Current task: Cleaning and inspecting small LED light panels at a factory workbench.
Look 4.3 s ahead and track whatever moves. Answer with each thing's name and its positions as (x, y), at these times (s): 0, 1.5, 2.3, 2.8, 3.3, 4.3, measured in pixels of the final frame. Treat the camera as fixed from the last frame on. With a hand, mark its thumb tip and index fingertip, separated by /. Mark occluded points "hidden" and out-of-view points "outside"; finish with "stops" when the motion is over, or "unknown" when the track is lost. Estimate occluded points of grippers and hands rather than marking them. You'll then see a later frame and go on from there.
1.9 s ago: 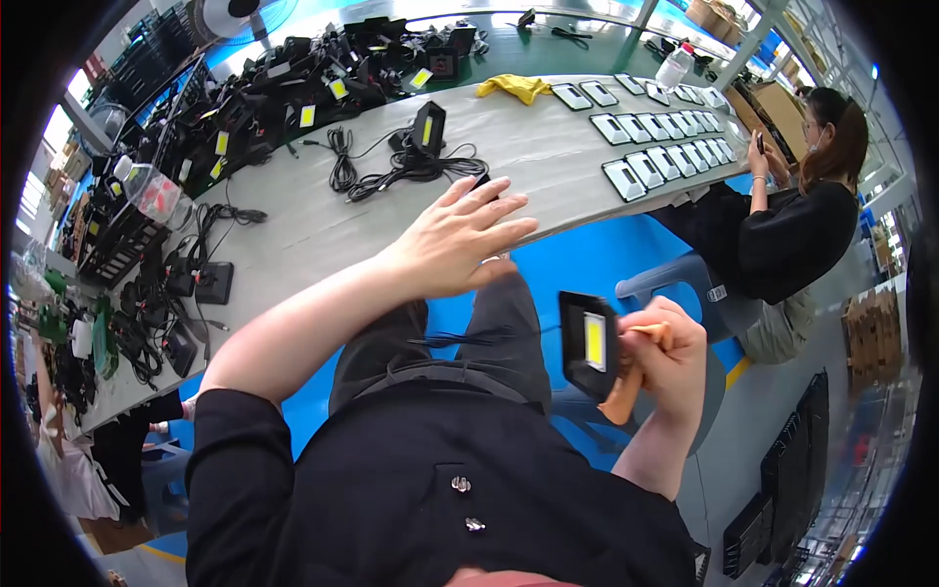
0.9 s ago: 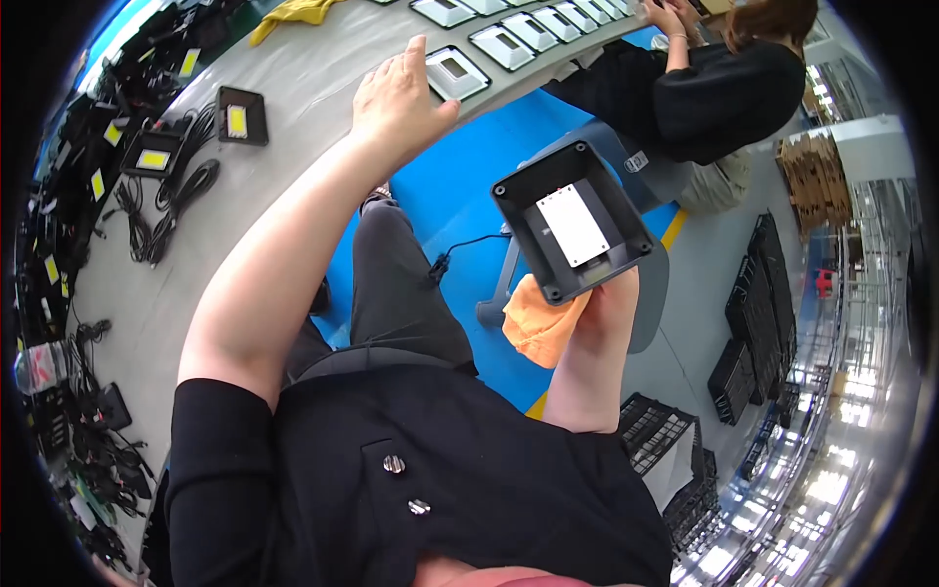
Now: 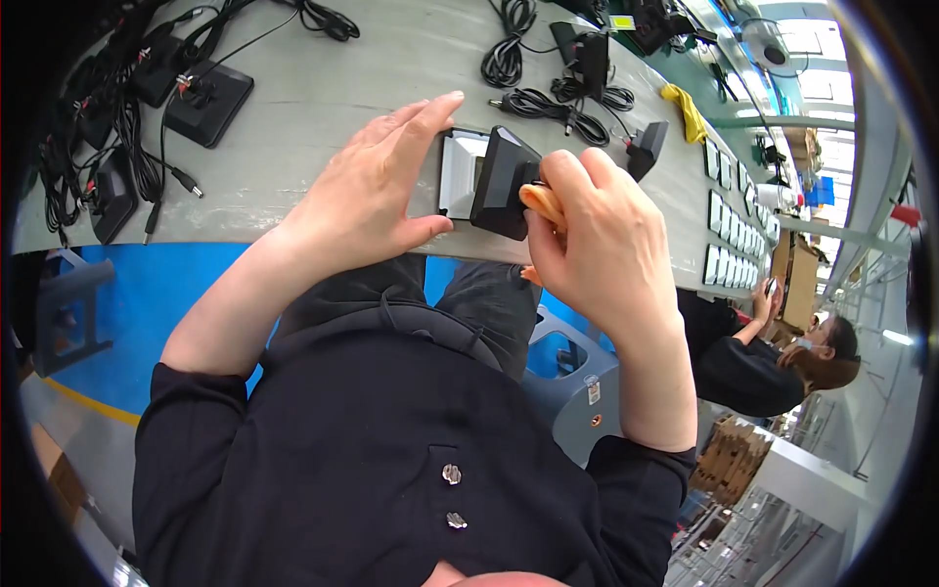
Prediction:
orange cleaning cloth: (541, 205) (582, 332) (620, 367) (296, 103) (452, 152) (647, 257)
black LED lamp housing with cable: (506, 182) (484, 179) (347, 88) (263, 93) (271, 105) (271, 105)
black LED lamp housing with cable: (646, 150) (646, 150) (646, 150) (646, 150) (646, 150) (652, 226)
left hand: (431, 212)/(459, 94) (454, 209)/(483, 144) (343, 119)/(343, 51) (272, 134)/(250, 77) (264, 96)/(259, 52) (593, 177)/(635, 125)
right hand: (548, 209)/(562, 192) (561, 307)/(573, 256) (587, 346)/(631, 337) (263, 38)/(259, 22) (456, 96)/(494, 15) (631, 253)/(683, 197)

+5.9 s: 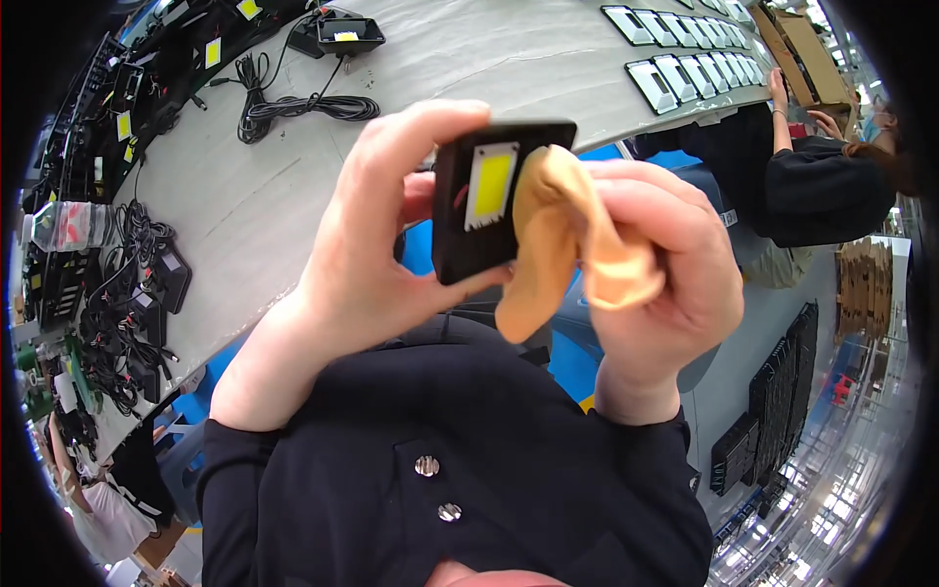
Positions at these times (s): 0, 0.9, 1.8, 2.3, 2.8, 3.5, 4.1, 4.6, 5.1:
orange cleaning cloth: (565, 242) (519, 258) (469, 256) (588, 246) (661, 269) (638, 296) (662, 274) (654, 263) (667, 277)
black LED lamp housing with cable: (491, 198) (473, 222) (439, 224) (400, 98) (410, 164) (569, 165) (688, 211) (691, 181) (652, 168)
black-rimmed reflector cover: (651, 85) (651, 85) (651, 85) (651, 85) (651, 85) (651, 85) (651, 85) (629, 91) (604, 99)
left hand: (508, 265)/(477, 109) (486, 294)/(470, 111) (467, 299)/(426, 117) (381, 184)/(410, 95) (418, 283)/(371, 64) (582, 240)/(517, 81) (662, 108)/(630, 19) (625, 103)/(610, 30) (592, 126)/(588, 51)
right hand: (544, 236)/(569, 186) (540, 234)/(553, 198) (472, 256)/(467, 221) (693, 218)/(701, 213) (707, 256)/(721, 248) (661, 255)/(662, 213) (653, 231)/(659, 212) (679, 212)/(669, 207) (672, 188)/(667, 221)

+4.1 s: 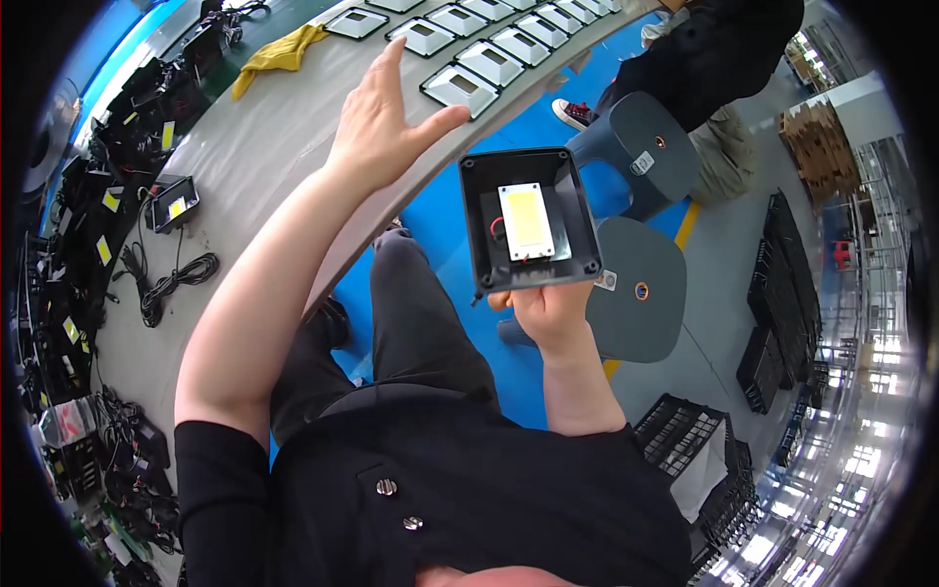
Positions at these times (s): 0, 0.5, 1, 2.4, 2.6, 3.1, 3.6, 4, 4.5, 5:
orange cleaning cloth: (525, 299) (494, 304) (518, 310) (317, 340) (309, 340) (306, 336) (310, 328) (309, 330) (323, 327) (338, 385)
black LED lamp housing with cable: (528, 219) (502, 194) (461, 200) (232, 344) (227, 349) (214, 350) (230, 336) (227, 330) (235, 313) (238, 323)
black-rimmed reflector cover: (458, 91) (437, 115) (418, 138) (240, 330) hidden hidden hidden hidden hidden hidden
left hand: (464, 117)/(397, 40) (444, 124)/(396, 58) (411, 172)/(373, 100) (268, 356)/(176, 320) (267, 357)/(179, 319) (256, 347)/(207, 314) (254, 350)/(211, 310) (254, 350)/(211, 306) (254, 343)/(214, 294) (259, 349)/(216, 309)
right hand: (498, 259)/(495, 237) (500, 236)/(492, 233) (484, 212)/(499, 247) (246, 311)/(281, 322) (238, 313)/(272, 323) (228, 316)/(267, 319) (304, 335)/(305, 319) (307, 331)/(276, 301) (315, 326)/(283, 287) (321, 375)/(319, 354)

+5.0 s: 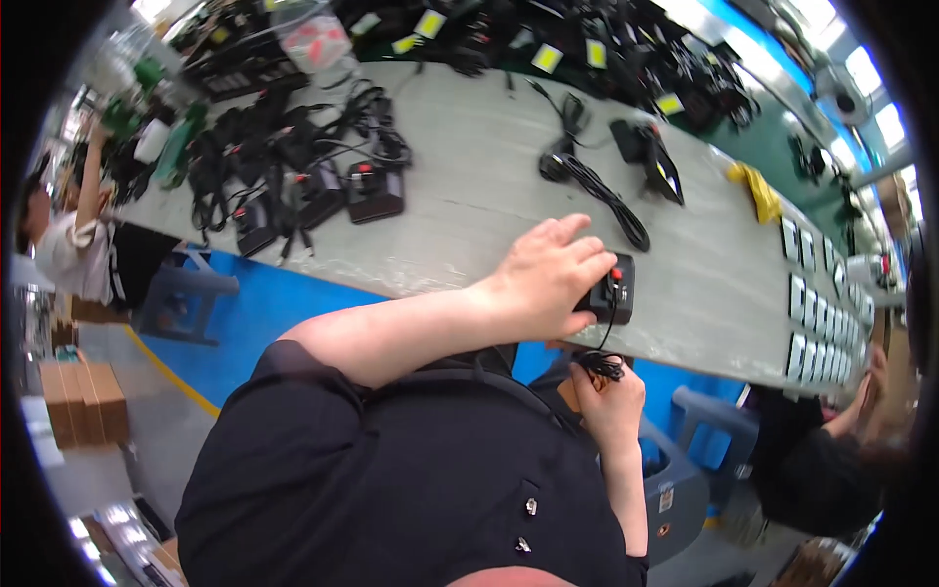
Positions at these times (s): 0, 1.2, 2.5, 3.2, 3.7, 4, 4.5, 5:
orange cleaning cloth: (572, 390) (520, 169) (743, 404) (649, 393) (684, 419) (721, 483) (712, 476) (708, 453)
black LED lamp housing with cable: (609, 288) (424, 153) stops
black LED lamp housing with cable: (662, 169) (662, 169) (690, 344) (686, 342) (697, 374) (710, 371) (726, 382) (756, 407)
left hand: (583, 311)/(609, 257) (453, 232)/(471, 219) (652, 393)/(714, 282) (650, 383)/(702, 307) (661, 399)/(723, 333) (663, 420)/(733, 304) (679, 430)/(749, 324) (785, 362)/(804, 274)
right hand: (574, 372)/(588, 360) (506, 143)/(534, 97) (752, 400)/(767, 389) (675, 394)/(691, 360) (693, 418)/(716, 387) (706, 469)/(733, 444) (707, 463)/(729, 441) (732, 420)/(736, 407)

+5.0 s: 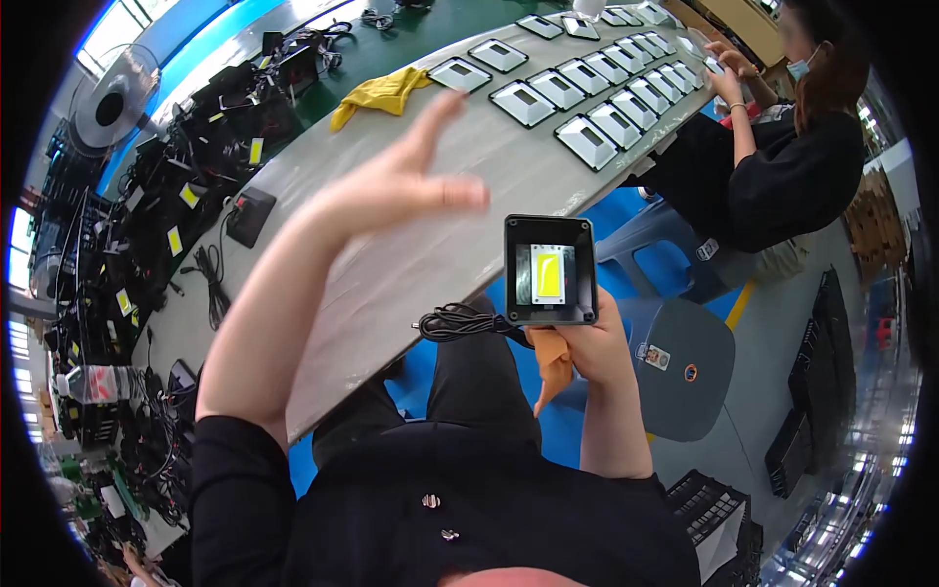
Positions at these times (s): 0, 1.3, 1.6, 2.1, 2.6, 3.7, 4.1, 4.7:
orange cleaning cloth: (552, 364) (343, 354) (339, 358) (338, 363) (393, 342) (407, 330) (347, 362) (362, 368)
black LED lamp housing with cable: (550, 270) (304, 367) (301, 365) (298, 366) (316, 347) (332, 321) (325, 346) (316, 358)
black-rimmed reflector cover: (585, 142) (375, 327) hidden hidden hidden hidden hidden hidden
left hand: (491, 216)/(460, 97) (350, 384)/(270, 320) (352, 379)/(266, 318) (351, 379)/(280, 320) (350, 368)/(305, 320) (355, 357)/(309, 305) (340, 372)/(308, 314) (349, 380)/(296, 315)
right hand: (542, 310)/(536, 291) (358, 345)/(353, 341) (356, 347)/(347, 348) (350, 347)/(344, 347) (367, 346)/(360, 309) (402, 315)/(382, 299) (362, 349)/(326, 313) (360, 354)/(324, 339)

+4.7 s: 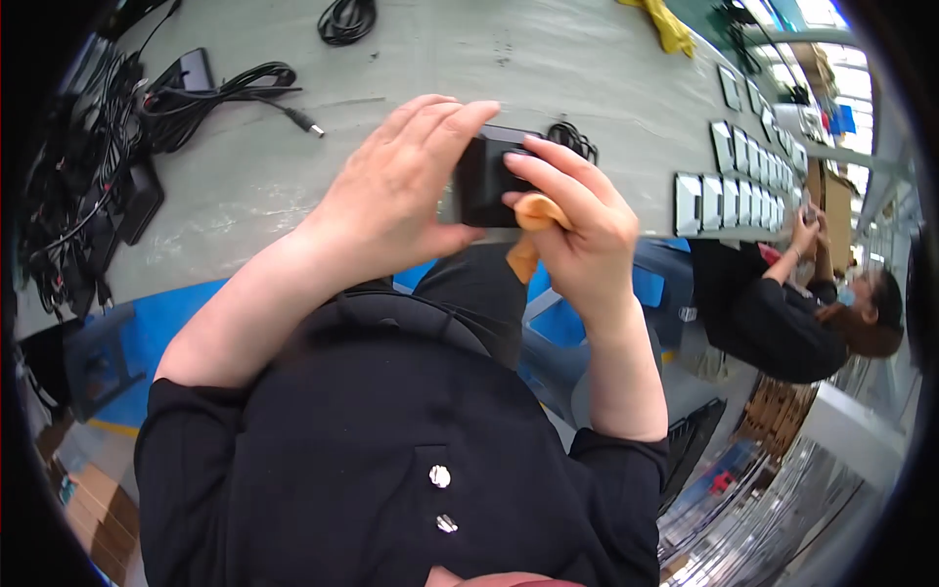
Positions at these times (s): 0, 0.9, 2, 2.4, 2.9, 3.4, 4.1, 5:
orange cleaning cloth: (534, 227) (524, 224) (339, 175) (298, 168) (268, 169) (599, 253) (669, 269) (582, 408)
black LED lamp housing with cable: (496, 176) (485, 168) (163, 189) (172, 178) (153, 184) hidden hidden hidden
black LED lamp housing with cable: outside outside outside outside outside outside (605, 135) (561, 204)
left hand: (456, 216)/(497, 105) (456, 214)/(489, 116) (198, 229)/(151, 176) (178, 222)/(147, 168) (138, 231)/(114, 186) outside (603, 102)/(702, 173) (657, 203)/(695, 187)
right hand: (530, 208)/(519, 162) (503, 203)/(500, 163) (284, 110)/(298, 30) (215, 132)/(214, 40) (198, 133)/(216, 26) (650, 250)/(641, 145) (670, 262)/(737, 255) (608, 392)/(649, 372)

